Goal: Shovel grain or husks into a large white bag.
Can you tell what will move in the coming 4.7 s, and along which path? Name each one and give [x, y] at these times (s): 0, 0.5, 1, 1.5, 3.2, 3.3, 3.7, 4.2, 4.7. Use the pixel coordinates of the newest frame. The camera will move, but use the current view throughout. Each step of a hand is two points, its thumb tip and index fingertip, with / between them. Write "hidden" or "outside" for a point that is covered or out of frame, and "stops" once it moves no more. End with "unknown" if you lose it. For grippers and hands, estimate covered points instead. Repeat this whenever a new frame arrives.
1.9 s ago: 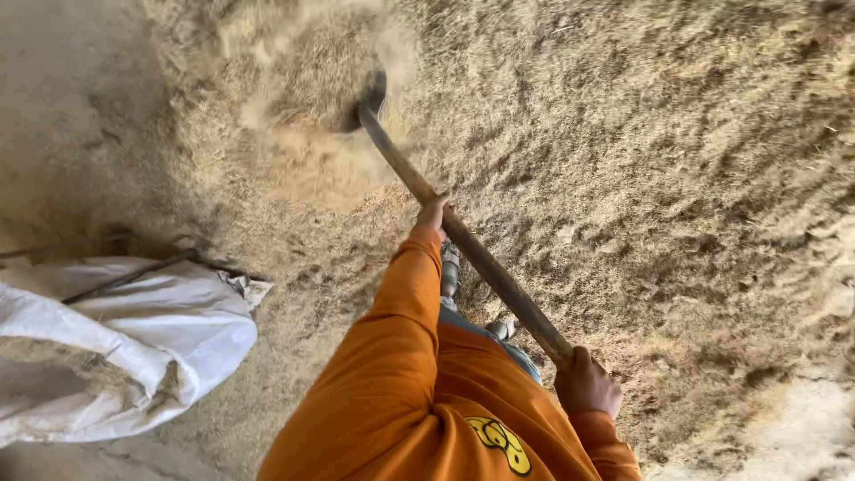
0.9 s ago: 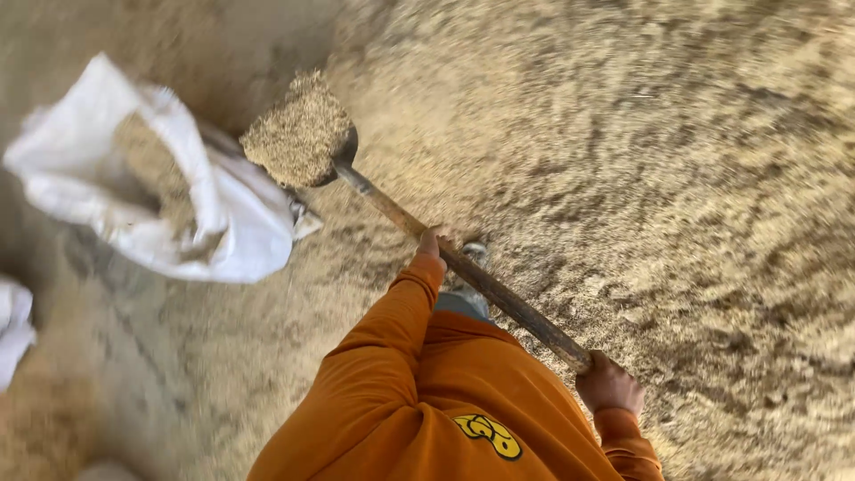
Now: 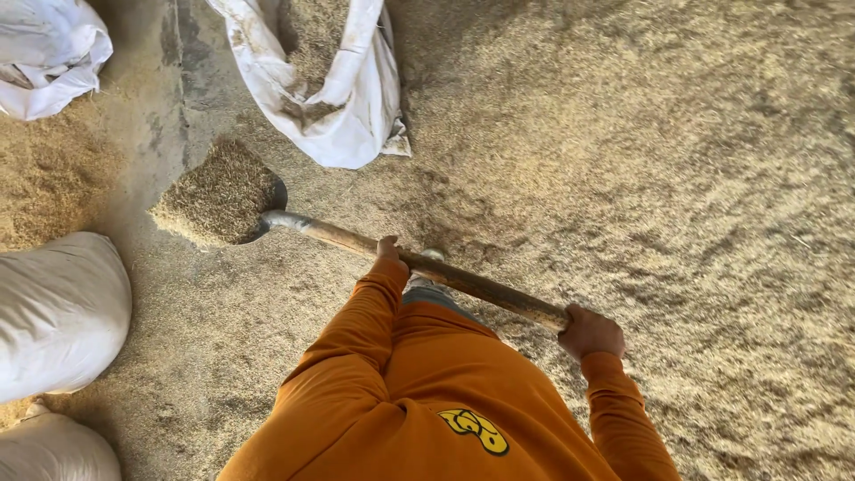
wooden-handled metal shovel: [358, 244] [330, 120] [349, 196] [440, 243] [643, 302] [647, 297] [623, 302] [669, 221] [636, 242]
left hand: [394, 234]/[399, 241] [376, 148]/[347, 147] [406, 178]/[385, 188] [472, 245]/[472, 255] [642, 337]/[632, 338] [659, 330]/[646, 332] [641, 341]/[622, 339] [677, 248]/[660, 249] [648, 277]/[641, 280]
right hand: [567, 323]/[568, 324] [470, 294]/[478, 291] [526, 309]/[530, 306] [632, 402]/[632, 406] unknown

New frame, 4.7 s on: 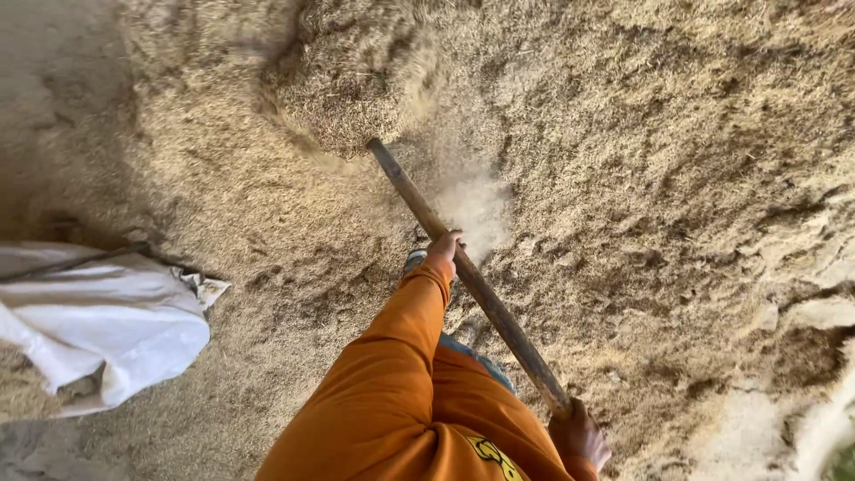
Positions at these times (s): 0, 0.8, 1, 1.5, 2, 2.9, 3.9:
wooden-handled metal shovel: [427, 218] [339, 353] [296, 391] outside [59, 427] [336, 440] [388, 259]
left hand: [462, 227]/[462, 231] [375, 327]/[381, 339] [334, 356]/[339, 372] [221, 429]/[228, 431] [128, 405]/[123, 415] [325, 382]/[329, 386] [419, 268]/[418, 275]
right hand: [565, 403]/[569, 401] [572, 429]/[566, 427] [541, 419]/[535, 414] [401, 445]/[401, 426] outside/[337, 465] outside [529, 479]/[540, 452]

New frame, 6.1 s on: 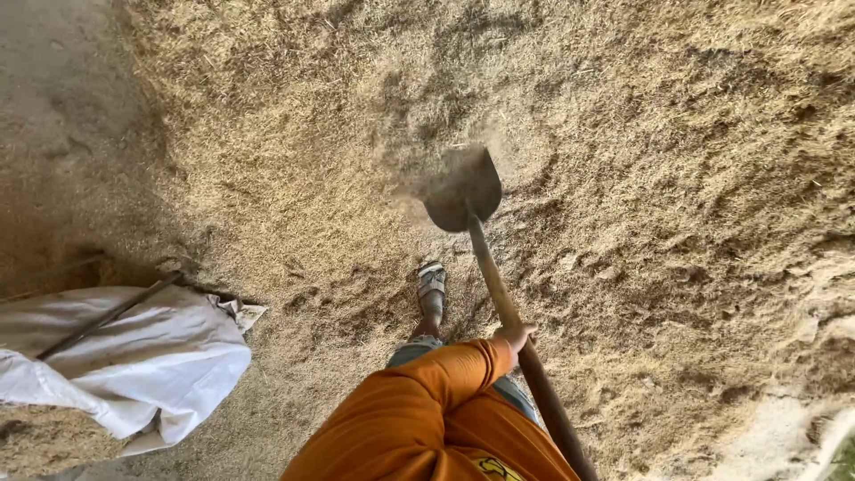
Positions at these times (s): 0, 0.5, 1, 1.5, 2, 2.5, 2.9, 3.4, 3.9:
wooden-handled metal shovel: [505, 307] [429, 176] [445, 211] [402, 335] [373, 469] outside outside outside outside
left hand: [538, 325]/[534, 333] [466, 189]/[455, 191] [478, 215]/[472, 223] [422, 303]/[417, 300] [386, 399]/[391, 403] [318, 467]/[326, 469] [252, 472]/[258, 463] [179, 470]/[151, 472] outside

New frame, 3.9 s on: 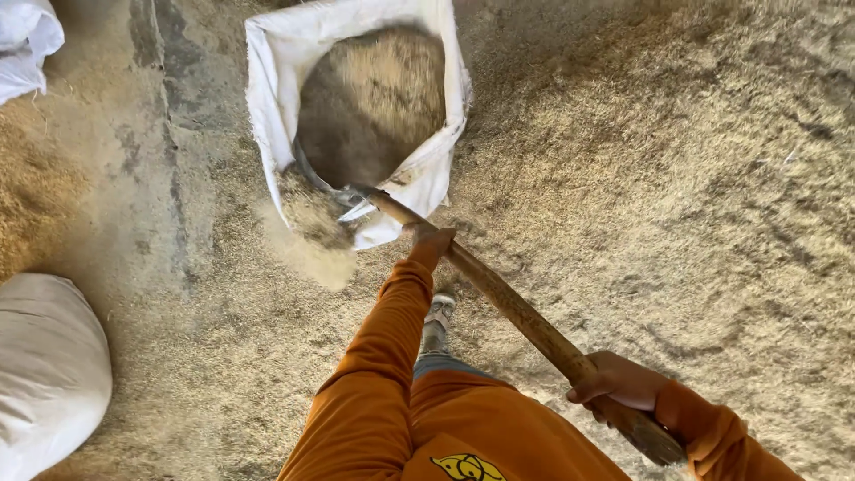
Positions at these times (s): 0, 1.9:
wooden-handled metal shovel: [417, 224] [412, 273]
left hand: [453, 234]/[415, 234] [436, 328]/[423, 294]
right hand: [570, 391]/[579, 392] outside

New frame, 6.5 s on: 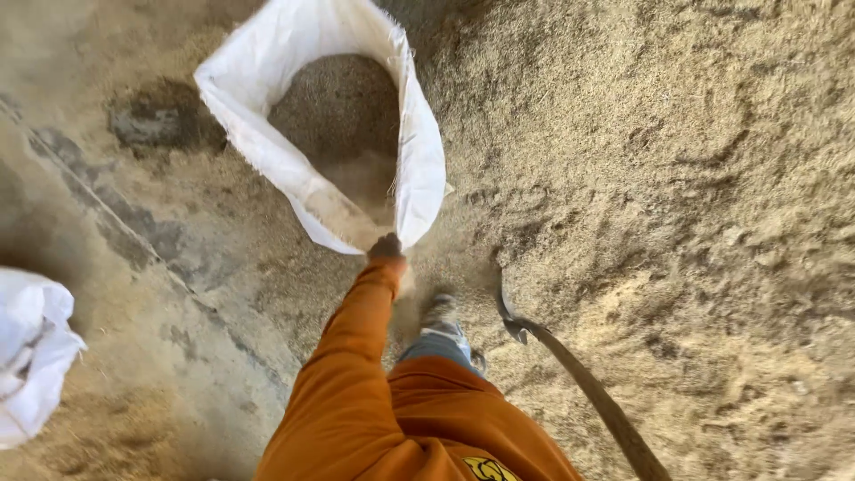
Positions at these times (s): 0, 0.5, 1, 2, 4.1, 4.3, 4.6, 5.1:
wooden-handled metal shovel: hidden [632, 407] [662, 417] [851, 443] [809, 432] [811, 399] outside outside
large open white bag: [331, 127] [328, 125] [336, 154] stops
left hand: [403, 252]/[394, 238] [460, 235]/[448, 215] [575, 339]/[550, 335] [852, 477]/[842, 477] [834, 468]/[820, 462] [832, 432]/[810, 428] outside outside

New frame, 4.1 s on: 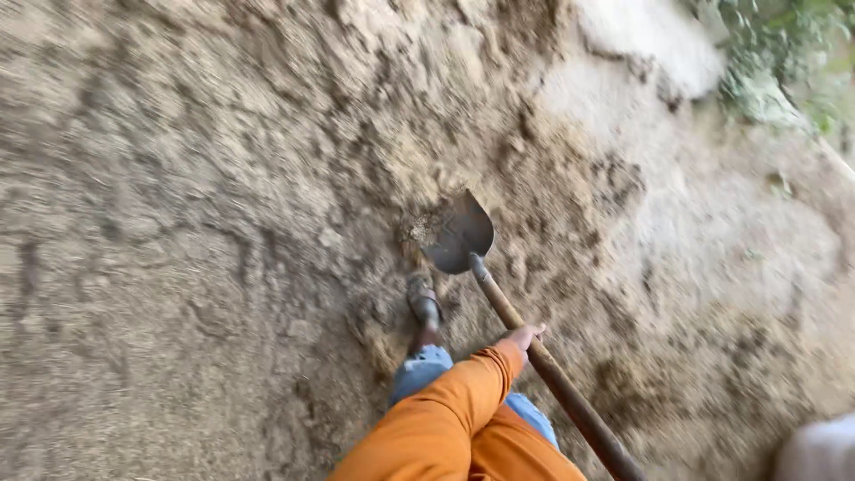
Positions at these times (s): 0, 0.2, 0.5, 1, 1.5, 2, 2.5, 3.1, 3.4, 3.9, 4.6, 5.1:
wooden-handled metal shovel: [514, 325] [481, 308] [440, 241] [361, 141] [377, 148] [322, 250] outside outside outside outside outside [311, 411]
left hand: [551, 321]/[544, 330] [514, 315]/[511, 315] [463, 254]/[459, 260] [385, 146]/[391, 164] [406, 149]/[406, 161] [368, 242]/[362, 247] [308, 446]/[318, 444] outside outside outside outside [322, 393]/[335, 400]

